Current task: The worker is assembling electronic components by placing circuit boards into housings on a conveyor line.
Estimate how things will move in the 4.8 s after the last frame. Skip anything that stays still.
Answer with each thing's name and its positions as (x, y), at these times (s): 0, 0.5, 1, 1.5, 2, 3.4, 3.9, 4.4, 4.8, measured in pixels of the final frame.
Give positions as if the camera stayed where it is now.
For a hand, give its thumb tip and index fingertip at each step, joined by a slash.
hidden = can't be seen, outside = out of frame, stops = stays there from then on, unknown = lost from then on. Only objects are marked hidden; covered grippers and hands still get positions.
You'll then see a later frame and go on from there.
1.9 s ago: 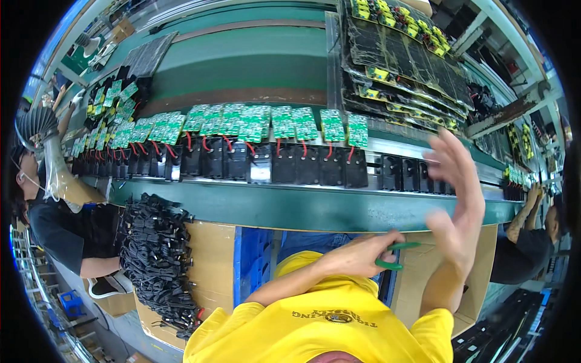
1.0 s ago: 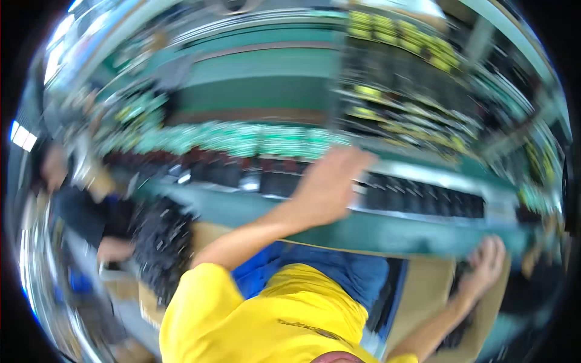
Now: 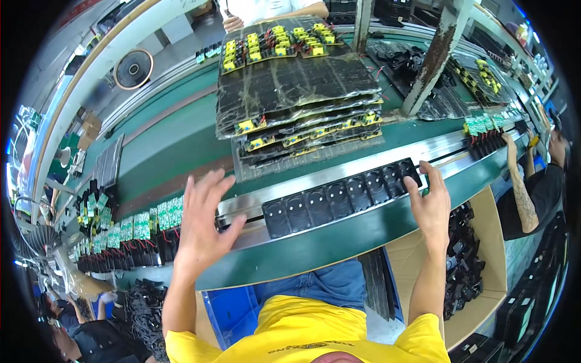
green-handled pliers: (447, 188) (431, 219) (414, 224) (387, 230) (319, 235) (307, 236) (307, 236) (307, 236) (303, 240)
circuit board with red and black wires: (324, 34) (313, 32) (379, 96) (333, 243) (240, 218) (249, 206) stops
left hand: (234, 209)/(235, 179) (327, 43)/(320, 31) (374, 105)/(383, 88) (340, 256)/(336, 235) (256, 220)/(254, 217) (258, 213)/(254, 209) (260, 213)/(255, 209) (259, 213)/(255, 209) (261, 213)/(261, 209)
right hand: (412, 180)/(421, 167) (424, 211)/(425, 185) (410, 166)/(425, 133) (372, 225)/(355, 220) (291, 237)/(290, 224) (290, 235)/(290, 224) unknown

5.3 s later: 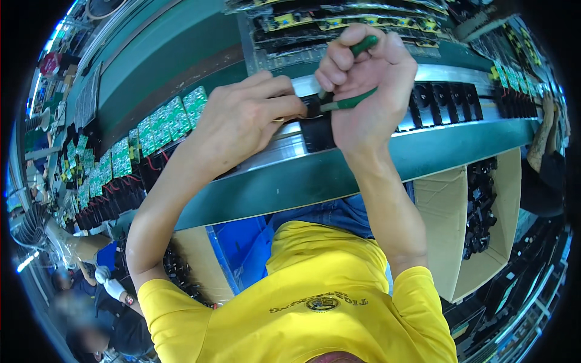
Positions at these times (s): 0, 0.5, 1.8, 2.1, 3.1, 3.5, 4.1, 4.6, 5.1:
green-handled pliers: (343, 86) (336, 100) hidden hidden (352, 84) (349, 98) (352, 157) (397, 167) (446, 165)
circuit board with red and black wires: (283, 118) hidden (294, 114) (295, 113) hidden hidden (304, 57) (282, 65) (259, 75)
black plastic housing: (317, 130) (317, 130) (317, 130) (317, 130) (317, 130) (317, 130) (321, 131) (249, 142) (249, 142)
left hand: (283, 118)/(297, 113) (301, 114)/(307, 109) (306, 109)/(306, 108) (305, 108)/(306, 107) (317, 115)/(314, 109) (323, 117)/(318, 108) (311, 104)/(330, 84) (302, 32)/(318, 7) outside
right hand: (399, 41)/(350, 41) (377, 41)/(359, 54) unknown

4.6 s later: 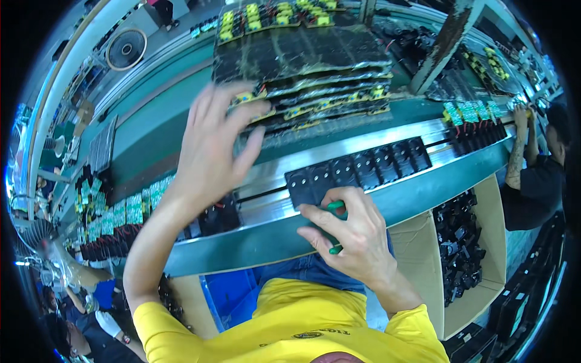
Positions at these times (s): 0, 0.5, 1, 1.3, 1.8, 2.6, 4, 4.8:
green-handled pliers: (335, 227) (384, 217) (451, 151) (423, 164) (380, 206) (331, 211) stops
circuit board with red and black wires: (241, 158) (225, 167) (210, 176) stops
circuit board with red and black wires: (325, 5) outside (396, 72) (348, 166) (267, 222) (263, 180) (270, 180) (269, 178)
left hand: (253, 132)/(261, 111) (336, 7)/outside (379, 82)/(412, 28) (344, 173)/(385, 85) (306, 206)/(306, 203) (274, 182)/(271, 181) stops
right hand: (308, 229)/(304, 212) (350, 215)/(352, 193) (403, 149)/(419, 117) (355, 164)/(363, 139) (315, 220)/(323, 204) (309, 209)/(310, 199) stops

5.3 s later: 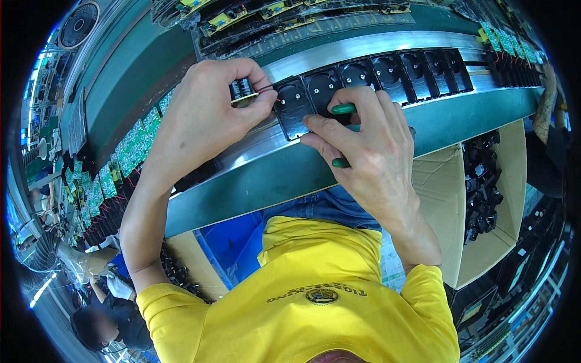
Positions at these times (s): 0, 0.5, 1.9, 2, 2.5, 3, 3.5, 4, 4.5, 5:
green-handled pliers: (341, 135) (357, 142) (328, 65) (389, 142) (347, 137) (348, 136) (349, 138) (316, 61) (296, 91) (333, 144)
circuit board with red and black wires: (242, 92) (246, 103) (254, 107) (256, 102) (261, 103) (269, 100) (283, 102) (276, 101) (275, 100) (287, 67)
left hand: (259, 98)/(254, 97) (265, 104)/(269, 97) (271, 103)/(273, 98) (271, 103)/(272, 97) (277, 98)/(279, 92) (283, 91)/(279, 93) (286, 96)/(282, 96) (282, 104)/(278, 105) (282, 105)/(275, 105) (276, 54)/(288, 29)
right hand: (312, 134)/(315, 121) (309, 135)/(309, 111) (338, 21)/(301, 13) (330, 97)/(309, 54) (323, 133)/(321, 118) (322, 134)/(320, 119) (310, 136)/(307, 103) outside/(287, 7) (301, 18)/(272, 18) (315, 142)/(311, 131)

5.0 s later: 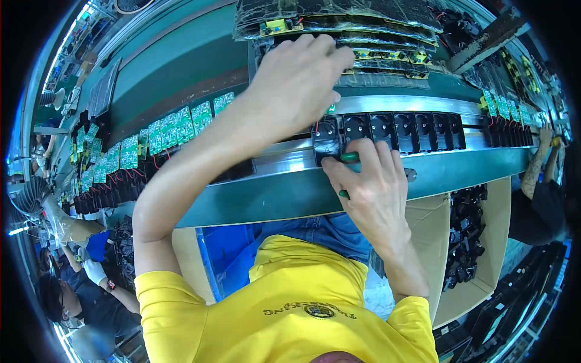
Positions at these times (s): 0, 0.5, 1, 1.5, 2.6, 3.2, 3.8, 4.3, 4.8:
green-handled pliers: (347, 174) (466, 144) (453, 154) (467, 150) (406, 154) (422, 188) (402, 169) (362, 169) (362, 169)
circuit board with red and black wires: (330, 106) (264, 112) (261, 98) stops
circuit board with red and black wires: hidden hidden outside outside (335, 173) (328, 210) (306, 127) (294, 113) (297, 117)
black plastic housing: (327, 141) (278, 151) (274, 139) stops
black plastic housing: (356, 132) (353, 136) (338, 138) stops
black plastic housing: (381, 130) (379, 134) (366, 132) stops
black plastic housing: (405, 132) (404, 133) (392, 127) stops
black plastic housing: (424, 132) (423, 132) (410, 129) stops
black plastic housing: (441, 132) (440, 129) (428, 130) stops
left hand: (318, 93)/(333, 75) (258, 131)/(276, 118) outside outside (345, 194)/(355, 142) (365, 188)/(368, 182) (343, 142)/(335, 144) (313, 121)/(305, 119) (311, 123)/(307, 118)
right hand: (332, 171)/(332, 160) (447, 132)/(454, 128) (436, 138)/(445, 133) (425, 134)/(447, 106) (342, 172)/(340, 147) (377, 196)/(373, 181) (362, 162)/(368, 153) (341, 163)/(347, 149) (341, 163)/(346, 151)

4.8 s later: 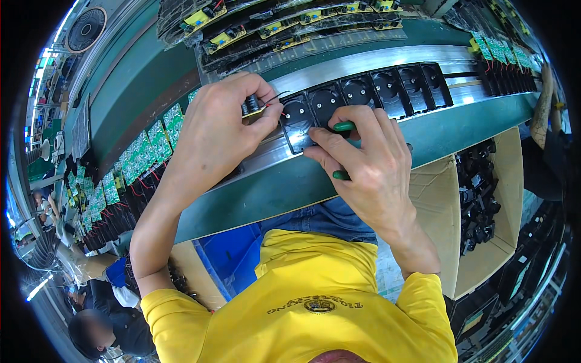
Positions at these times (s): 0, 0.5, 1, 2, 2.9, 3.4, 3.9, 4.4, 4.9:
green-handled pliers: (342, 150) (370, 138) (319, 75) (348, 144) (346, 146) (347, 146) (347, 146) (345, 147) hidden
circuit board with red and black wires: (252, 107) (255, 114) (259, 118) (260, 118) (271, 115) stops
left hand: (270, 109)/(265, 105) (273, 118)/(271, 113) (271, 115)/(279, 111) (277, 114)/(277, 109) (289, 107)/(286, 108) (287, 107)/(282, 109) (283, 107)/(282, 106) (286, 108)/(284, 108) (280, 109)/(282, 105)
right hand: (317, 147)/(318, 133) (309, 140)/(314, 76) (358, 14)/(305, 26) (327, 146)/(322, 126) stops

